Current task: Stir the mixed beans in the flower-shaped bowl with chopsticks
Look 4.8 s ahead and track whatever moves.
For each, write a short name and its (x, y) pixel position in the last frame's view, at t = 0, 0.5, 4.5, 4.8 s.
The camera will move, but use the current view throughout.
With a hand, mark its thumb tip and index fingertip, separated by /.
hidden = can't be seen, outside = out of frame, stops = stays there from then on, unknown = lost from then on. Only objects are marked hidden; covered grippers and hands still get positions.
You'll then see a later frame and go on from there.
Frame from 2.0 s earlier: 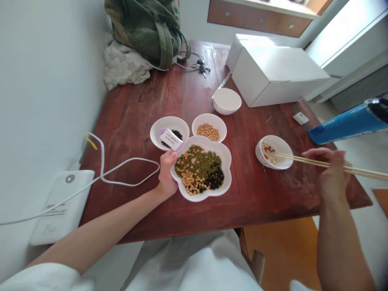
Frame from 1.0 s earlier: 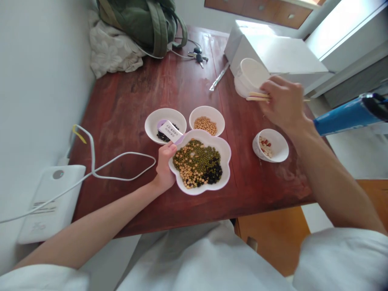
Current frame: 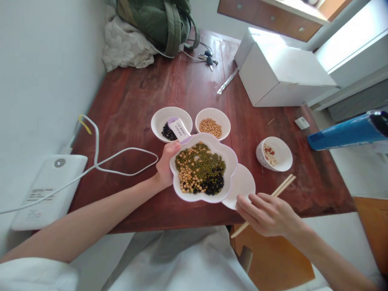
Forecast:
flower-shaped bowl of mixed beans: (204, 167) (205, 170) (213, 147) (212, 145)
pair of wooden chopsticks: (264, 205) (262, 211) (274, 138) (273, 140)
plain white round bowl: (238, 187) hidden (222, 178) (222, 178)
left hand: (181, 140)/(188, 151) (185, 142)/(197, 147) (193, 147)/(194, 126) (193, 146)/(193, 124)
right hand: (244, 206)/(241, 206) (238, 207)/(232, 196) (277, 146)/(259, 147) (279, 151)/(254, 151)

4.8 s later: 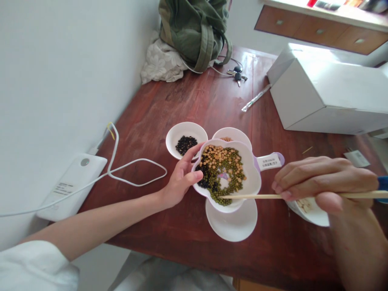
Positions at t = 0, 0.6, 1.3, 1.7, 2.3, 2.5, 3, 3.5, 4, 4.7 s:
pair of wooden chopsticks: (315, 196) (311, 189) (310, 193) (310, 195) (324, 201) (312, 190) (316, 185) (324, 191) (302, 191) (345, 190)
right hand: (324, 216)/(282, 201) (321, 207)/(286, 195) (334, 201)/(299, 199) (309, 207)/(295, 198) (321, 199)/(289, 196) (299, 183)/(284, 192) (338, 175)/(302, 189) (332, 190)/(301, 196) (305, 184)/(287, 194) (363, 198)/(323, 190)

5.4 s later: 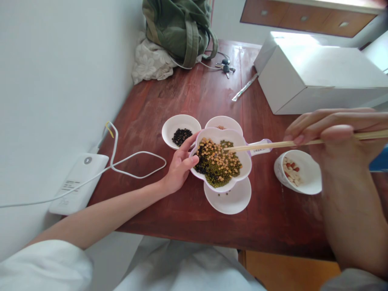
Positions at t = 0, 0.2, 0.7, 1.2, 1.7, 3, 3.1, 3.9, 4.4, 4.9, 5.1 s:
pair of wooden chopsticks: (312, 142) (315, 145) (314, 160) (301, 151) (300, 150) (294, 141) (299, 142) (296, 164) (301, 162) (294, 156) (297, 155)
right hand: (325, 136)/(300, 143) (288, 136)/(288, 148) (321, 163)/(304, 165) (284, 156)/(280, 161) (277, 146)/(275, 154) (277, 131)/(273, 144) (301, 137)/(282, 147) (276, 172)/(280, 176) (299, 156)/(294, 164) (271, 158)/(279, 166) (302, 157)/(290, 161)

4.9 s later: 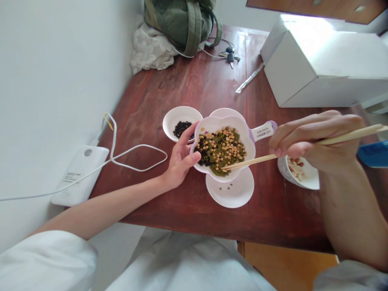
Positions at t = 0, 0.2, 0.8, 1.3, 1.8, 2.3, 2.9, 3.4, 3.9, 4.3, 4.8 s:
right hand: (280, 151)/(286, 160) (316, 150)/(299, 154) (312, 159)/(290, 159) (290, 159)/(283, 160) (311, 165)/(280, 164) (333, 160)/(292, 159) (298, 160)/(288, 162) (286, 150)/(281, 161) (292, 148)/(281, 160) (338, 144)/(305, 155) (293, 154)/(282, 162)

